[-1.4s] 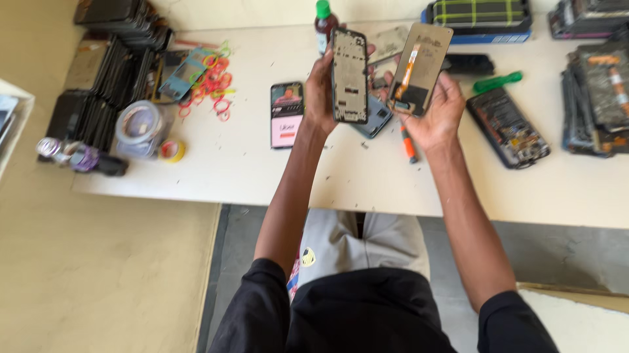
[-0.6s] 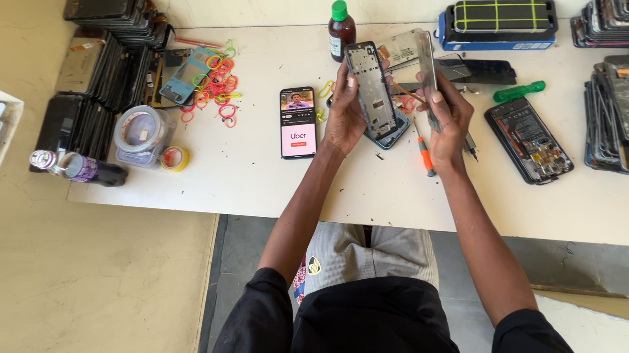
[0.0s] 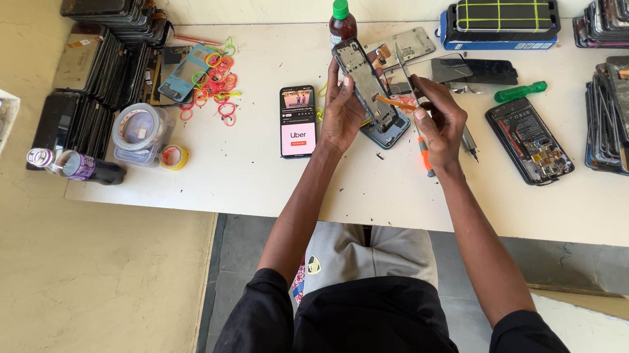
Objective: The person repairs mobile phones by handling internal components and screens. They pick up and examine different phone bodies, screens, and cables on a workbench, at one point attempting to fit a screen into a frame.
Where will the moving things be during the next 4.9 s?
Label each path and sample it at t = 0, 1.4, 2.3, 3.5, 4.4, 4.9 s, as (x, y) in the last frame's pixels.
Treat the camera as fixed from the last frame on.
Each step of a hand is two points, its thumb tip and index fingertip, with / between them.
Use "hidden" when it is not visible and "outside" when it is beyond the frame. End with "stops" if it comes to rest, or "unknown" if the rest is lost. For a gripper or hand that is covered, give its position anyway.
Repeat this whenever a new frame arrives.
phone mid-frame chassis: (365, 84) (383, 97) (380, 96) (384, 108) (391, 118) (392, 119)
phone screen with orange flex cable: (412, 86) (393, 100) (387, 100) (385, 108) (391, 118) (392, 119)
left hand: (349, 78)/(342, 49) (387, 97)/(371, 55) (382, 97)/(364, 55) (366, 85)/(382, 72) (378, 90)/(396, 73) (380, 87)/(386, 73)
right hand: (417, 110)/(418, 77) (390, 117)/(401, 85) (382, 122)/(393, 92) (404, 107)/(417, 84) (405, 107)/(416, 110) (408, 106)/(414, 107)

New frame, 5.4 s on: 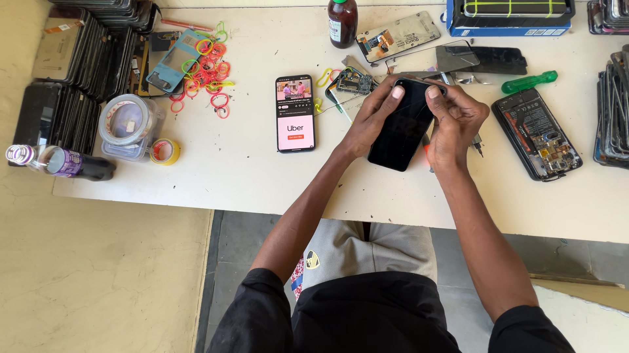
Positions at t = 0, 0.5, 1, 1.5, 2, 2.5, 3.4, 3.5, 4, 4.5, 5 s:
phone mid-frame chassis: (404, 125) (384, 102) (401, 88) (405, 80) (297, 69) (235, 83) (337, 81) (371, 89) (381, 92) (375, 93) (391, 106)
phone screen with orange flex cable: (404, 125) (385, 102) (401, 88) (405, 80) hidden hidden hidden hidden hidden hidden hidden
left hand: (398, 90)/(412, 79) (361, 71)/(377, 66) (395, 87)/(392, 65) (396, 91)/(391, 59) (294, 54)/(313, 57) (218, 68)/(237, 64) (310, 55)/(360, 53) (343, 55)/(398, 60) (352, 64)/(409, 62) (346, 63)/(403, 63) (364, 79)/(402, 82)
right hand: (429, 88)/(428, 82) (406, 100)/(408, 90) (416, 91)/(418, 88) (414, 94)/(416, 80) (351, 81)/(339, 83) (303, 84)/(303, 84) (376, 66)/(369, 73) (411, 67)/(395, 85) (398, 131)/(397, 130) (398, 128)/(398, 127) (390, 110)/(407, 80)

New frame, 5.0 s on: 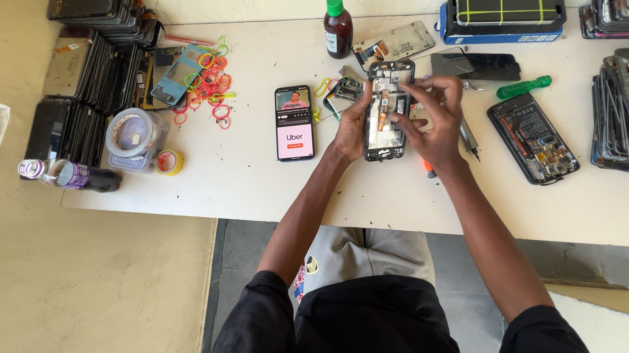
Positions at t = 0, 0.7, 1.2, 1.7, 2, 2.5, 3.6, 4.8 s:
phone mid-frame chassis: (389, 111) (389, 111) (391, 115) (393, 118) (360, 99) (340, 95) (349, 84) (350, 120)
left hand: (363, 85)/(400, 87) (365, 86)/(398, 91) (369, 90)/(400, 100) (375, 92)/(402, 98) (356, 82)/(371, 57) (298, 75)/(318, 40) (299, 81)/(330, 42) (351, 91)/(362, 68)
right hand: (389, 114)/(404, 85) (385, 110)/(392, 99) (392, 106)/(396, 102) (395, 101)/(400, 92) (445, 76)/(443, 68) (418, 85)/(411, 81) (391, 107)/(386, 97) (382, 123)/(384, 112)

